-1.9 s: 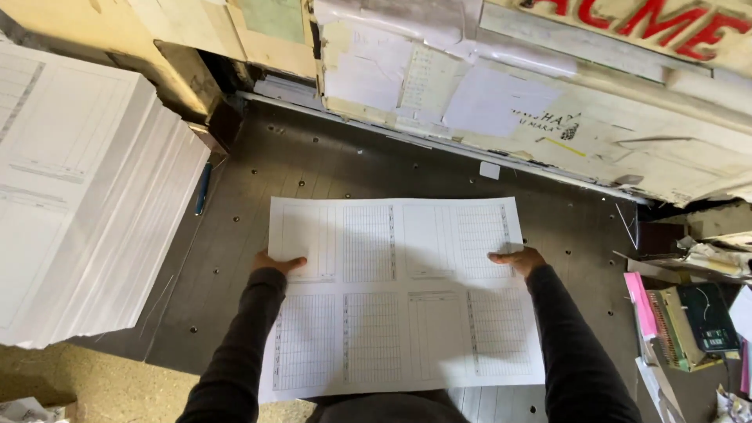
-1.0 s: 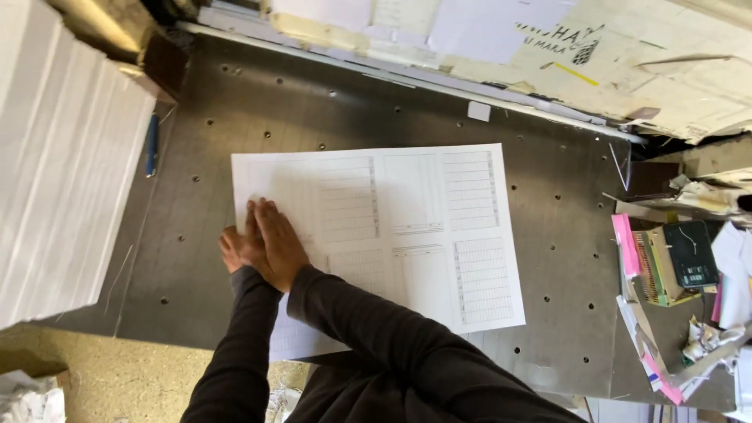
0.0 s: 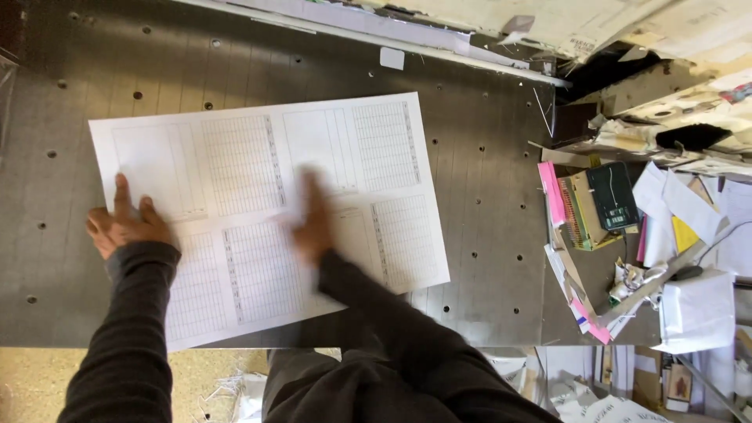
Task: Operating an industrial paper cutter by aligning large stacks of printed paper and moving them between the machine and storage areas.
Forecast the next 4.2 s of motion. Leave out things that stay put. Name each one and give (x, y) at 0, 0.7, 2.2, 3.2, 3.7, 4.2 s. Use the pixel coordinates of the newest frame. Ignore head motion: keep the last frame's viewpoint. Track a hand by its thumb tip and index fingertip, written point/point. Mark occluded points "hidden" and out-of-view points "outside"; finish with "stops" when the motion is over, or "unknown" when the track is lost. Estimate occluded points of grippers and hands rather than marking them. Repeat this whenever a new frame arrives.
stack of printed form sheets: (286, 214) (288, 209) (247, 176) (128, 13) (159, 63) (156, 103)
left hand: (143, 202)/(118, 178) (119, 231)/(102, 204) (185, 291)/(187, 282) (169, 116)/(174, 134) (161, 119)/(176, 130) (133, 124)/(166, 130)
right hand: (284, 212)/(309, 171) (313, 366)/(324, 377) (303, 287)/(318, 256) (180, 59)/(223, 81) (246, 82)/(251, 69) (303, 116)/(297, 108)

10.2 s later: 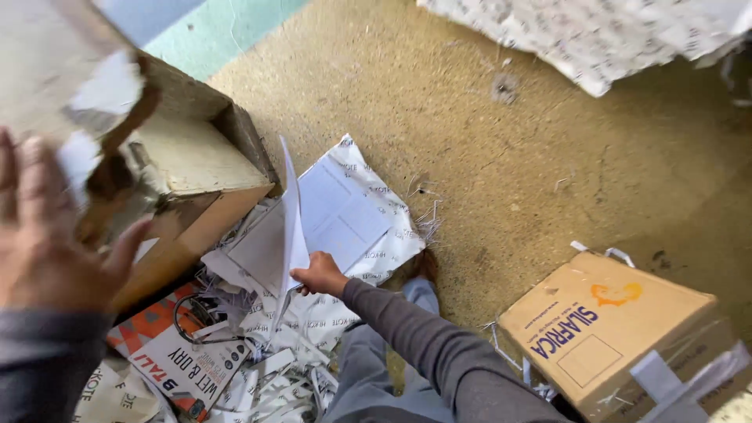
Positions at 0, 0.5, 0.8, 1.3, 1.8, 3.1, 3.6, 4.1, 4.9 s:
stack of printed form sheets: (286, 233) (510, 346) outside outside outside outside outside outside outside
left hand: (145, 222)/(31, 139) (324, 310)/(359, 307) outside outside outside outside outside outside outside
right hand: (293, 274)/(304, 278) outside outside outside outside outside outside outside outside

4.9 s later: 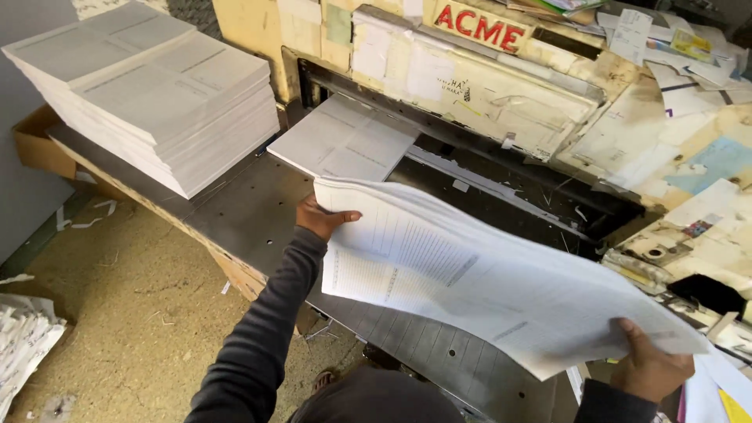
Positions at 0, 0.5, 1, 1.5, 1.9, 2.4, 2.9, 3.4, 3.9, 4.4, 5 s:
stack of printed form sheets: (488, 276) (496, 263) (496, 276) (466, 273) (475, 248) (448, 272) (441, 271) (438, 296) (428, 321) (498, 191) (461, 194)
left hand: (358, 212)/(340, 200) (367, 204)/(353, 190) (367, 201)/(353, 179) (350, 223)/(331, 215) (459, 154)/(460, 134) (389, 289)/(358, 290) (360, 320)/(350, 319) (367, 308)/(352, 308) (384, 282)/(371, 280) (363, 209)/(364, 197) (391, 147)/(374, 128)

